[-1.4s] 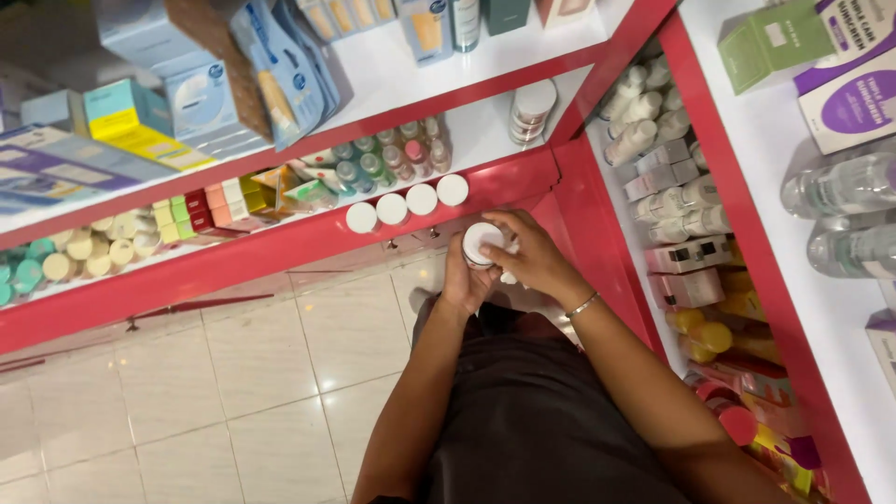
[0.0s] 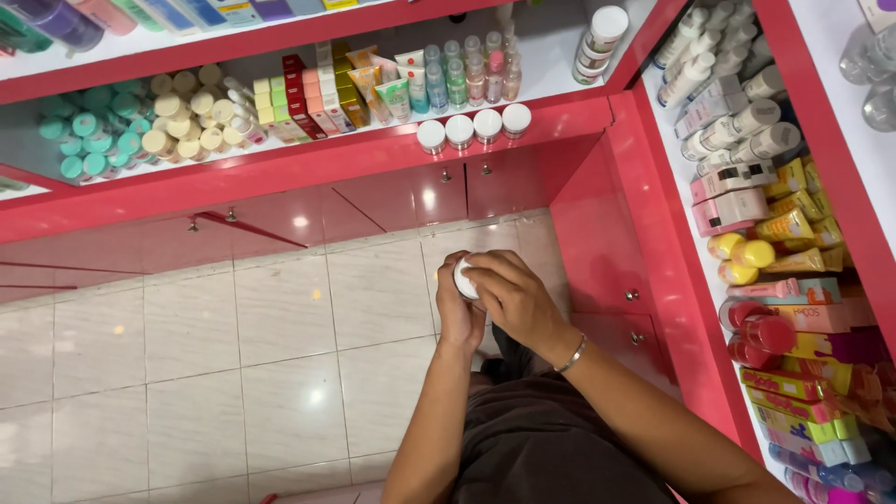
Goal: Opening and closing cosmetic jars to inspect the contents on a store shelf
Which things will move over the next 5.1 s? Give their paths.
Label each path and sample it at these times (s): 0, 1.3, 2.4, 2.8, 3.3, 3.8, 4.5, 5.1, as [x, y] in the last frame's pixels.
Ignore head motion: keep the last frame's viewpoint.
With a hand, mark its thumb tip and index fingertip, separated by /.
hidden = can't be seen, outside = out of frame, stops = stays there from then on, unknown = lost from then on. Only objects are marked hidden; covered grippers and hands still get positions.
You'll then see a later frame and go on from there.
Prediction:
small clear cosmetic jar with white lid: [470, 277] [479, 280] [423, 229] [400, 232] [399, 262] [401, 266] [405, 265] [398, 272]
crumpled white tissue: hidden [488, 285] [424, 231] [416, 237] [415, 268] [416, 265] [419, 260] [416, 268]
left hand: [451, 260]/[466, 260] [456, 261]/[467, 258] [404, 222]/[411, 218] [385, 230]/[387, 222] [386, 263]/[387, 253] [387, 265]/[390, 255] [390, 262]/[396, 252] [383, 271]/[386, 262]
right hand: [474, 278]/[463, 274] [485, 268]/[477, 267] [427, 234]/[422, 231] [408, 236]/[404, 236] [401, 266]/[398, 268] [404, 275]/[401, 280] [405, 261]/[402, 257] [406, 271]/[403, 268]

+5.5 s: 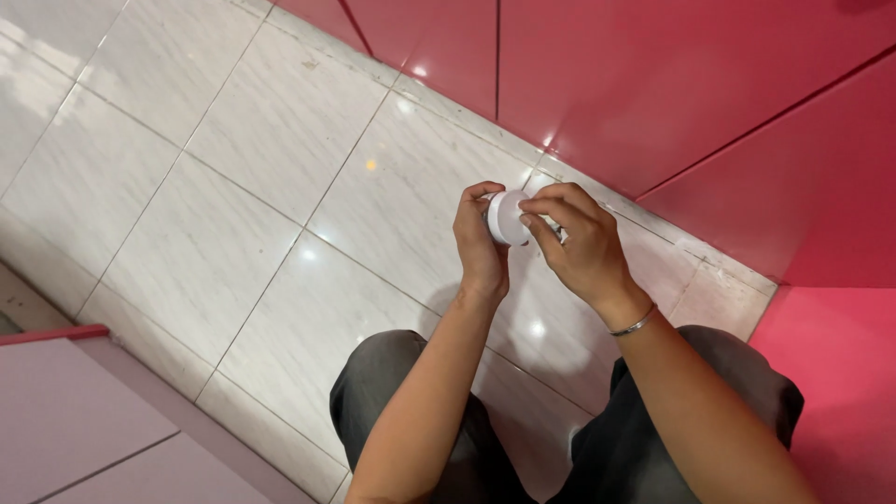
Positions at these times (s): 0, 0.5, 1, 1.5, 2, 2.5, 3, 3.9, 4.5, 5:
small clear cosmetic jar with white lid: [508, 218] [467, 220] [478, 221] [512, 221] [528, 232] [534, 225] [531, 221] [528, 210] [518, 228] [481, 224]
crumpled white tissue: [549, 225] [508, 237] [519, 251] [553, 259] [565, 254] [580, 238] [570, 239] [572, 241] [556, 230] [522, 224]
left hand: [483, 200]/[497, 188] [439, 207]/[453, 192] [451, 208]/[466, 193] [489, 204]/[507, 192] [510, 210]/[527, 200] [514, 202]/[532, 192] [514, 200]/[532, 190] [507, 171]/[525, 183] [507, 188]/[513, 210] [464, 191]/[474, 209]
right hand: [526, 216]/[522, 208] [485, 232]/[479, 229] [493, 245]/[487, 243] [521, 244]/[513, 240] [541, 227]/[534, 223] [562, 211]/[559, 209] [544, 213]/[544, 206] [539, 217]/[536, 210] [527, 210]/[523, 204] [494, 209]/[490, 201]

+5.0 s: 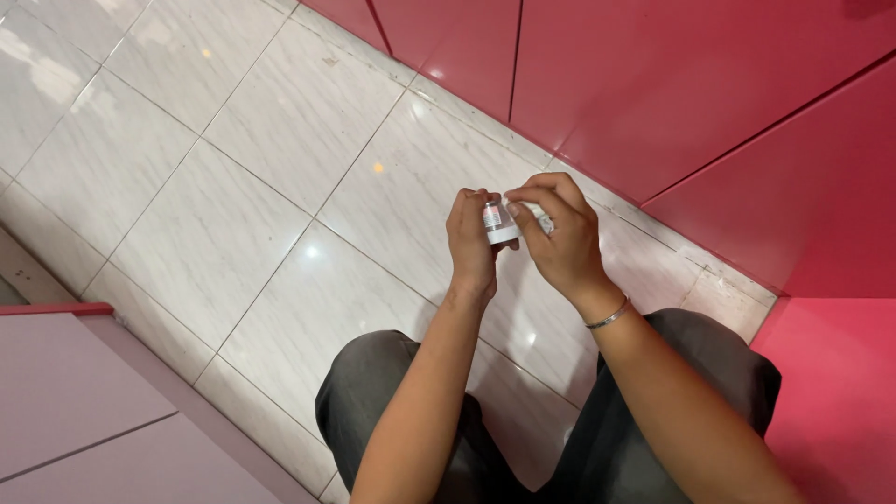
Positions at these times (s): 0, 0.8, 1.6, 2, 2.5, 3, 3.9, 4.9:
small clear cosmetic jar with white lid: [500, 220] [510, 231] [580, 226] [607, 211] [747, 242] hidden hidden hidden
crumpled white tissue: [540, 220] [546, 242] [619, 222] [654, 206] [856, 253] hidden hidden hidden
left hand: [483, 188]/[493, 206] [496, 206]/[510, 209] [564, 182]/[572, 193] [607, 175]/[602, 184] [743, 194]/[733, 209] unknown
right hand: [513, 205]/[509, 197] [515, 224]/[516, 218] [599, 207]/[596, 195] [634, 194]/[637, 184] [799, 230]/[808, 210] unknown

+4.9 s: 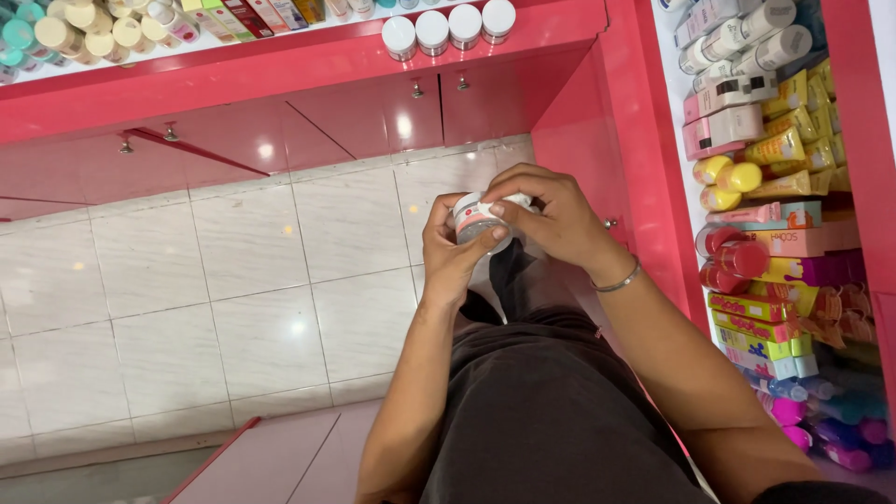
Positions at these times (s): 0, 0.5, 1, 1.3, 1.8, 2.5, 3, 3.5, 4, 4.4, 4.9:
small clear cosmetic jar with white lid: [482, 224] [488, 158] [501, 99] [492, 92] [433, 117] [407, 171] [367, 190] [339, 199] [339, 201] [353, 203] [338, 205]
crumpled white tissue: [511, 203] [514, 121] [539, 71] [529, 44] [473, 86] [420, 174] [381, 211] [366, 198] [363, 185] [354, 196] [348, 195]
left hand: [507, 229]/[476, 204] [527, 171]/[490, 142] [544, 109]/[502, 87] [524, 107]/[486, 77] [453, 119]/[414, 83] [381, 142]/[397, 137] [338, 157]/[361, 165] [312, 168]/[335, 173] [312, 169]/[335, 174] [328, 169]/[352, 174] [311, 181]/[328, 183]
right hand: [492, 207]/[486, 202] [493, 127]/[486, 127] [511, 81]/[507, 81] [505, 48]/[499, 47] [450, 83]/[445, 75] [399, 174]/[396, 156] [364, 209]/[353, 202] [343, 190]/[332, 184] [344, 179]/[335, 171] [335, 186]/[323, 178] [325, 193]/[315, 188]

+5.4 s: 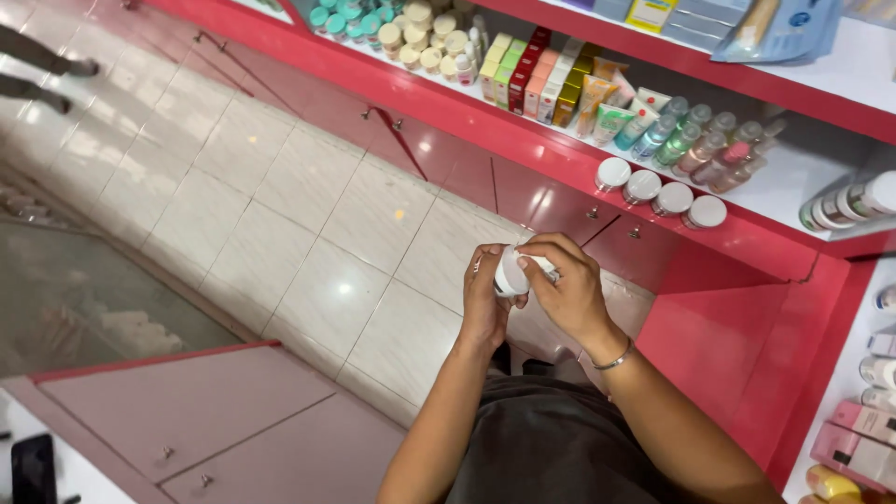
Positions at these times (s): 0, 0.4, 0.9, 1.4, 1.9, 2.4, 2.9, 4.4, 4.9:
small clear cosmetic jar with white lid: [511, 272] [505, 278] [512, 280] [493, 270] [496, 275] [506, 267] [515, 246] [727, 299] [829, 303]
crumpled white tissue: [543, 266] [532, 271] [545, 249] [539, 257] [536, 256] [545, 242] [560, 238] [769, 344] [858, 346]
left hand: [496, 243]/[508, 250] [488, 253]/[501, 257] [533, 287]/[517, 247] [510, 263]/[494, 256] [515, 267]/[498, 256] [527, 257]/[518, 238] [533, 239]/[521, 215] [748, 289]/[724, 291] [860, 302]/[832, 277]
right hand: [524, 260]/[518, 252] [511, 267]/[505, 260] [533, 248]/[527, 243] [522, 260]/[516, 251] [518, 257]/[512, 250] [532, 243]/[525, 236] [543, 234]/[538, 225] [761, 325]/[765, 316] [859, 335]/[858, 321]

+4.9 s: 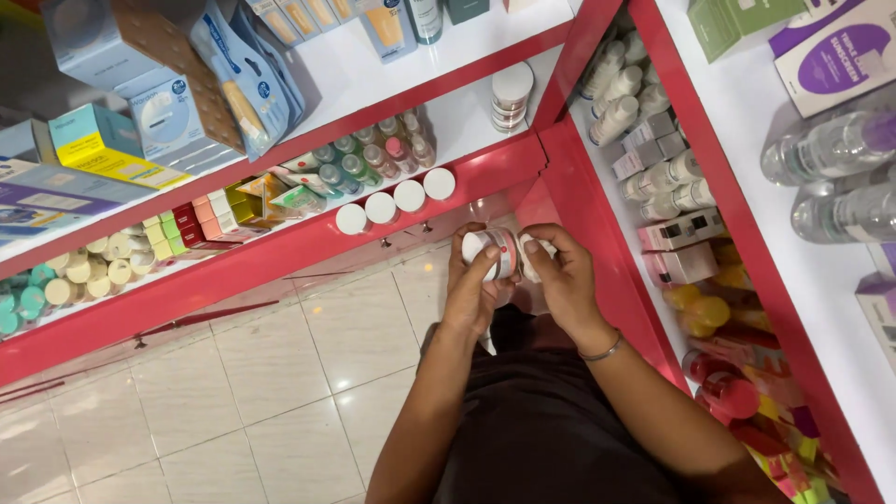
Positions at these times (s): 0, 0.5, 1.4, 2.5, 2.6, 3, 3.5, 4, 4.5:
small clear cosmetic jar with white lid: [489, 253] [492, 250] [482, 232] [486, 258] [486, 260] [468, 253] [485, 243] [473, 242] [474, 240]
crumpled white tissue: [536, 256] [528, 256] [517, 225] [509, 233] [510, 225] [509, 234] [516, 244] [505, 252] [504, 255]
left hand: [494, 245]/[480, 225] [469, 227]/[491, 239] [462, 207]/[481, 212] [479, 242]/[489, 235] [482, 245]/[489, 240] [439, 232]/[461, 238] [467, 218]/[476, 229] [448, 219]/[467, 223] [446, 218]/[467, 209]
right hand: [529, 249]/[520, 240] [505, 251]/[504, 243] [497, 216]/[492, 214] [493, 236]/[488, 233] [493, 238]/[488, 230] [484, 236]/[483, 224] [498, 238]/[494, 231] [491, 246]/[481, 241] [482, 247]/[480, 242]

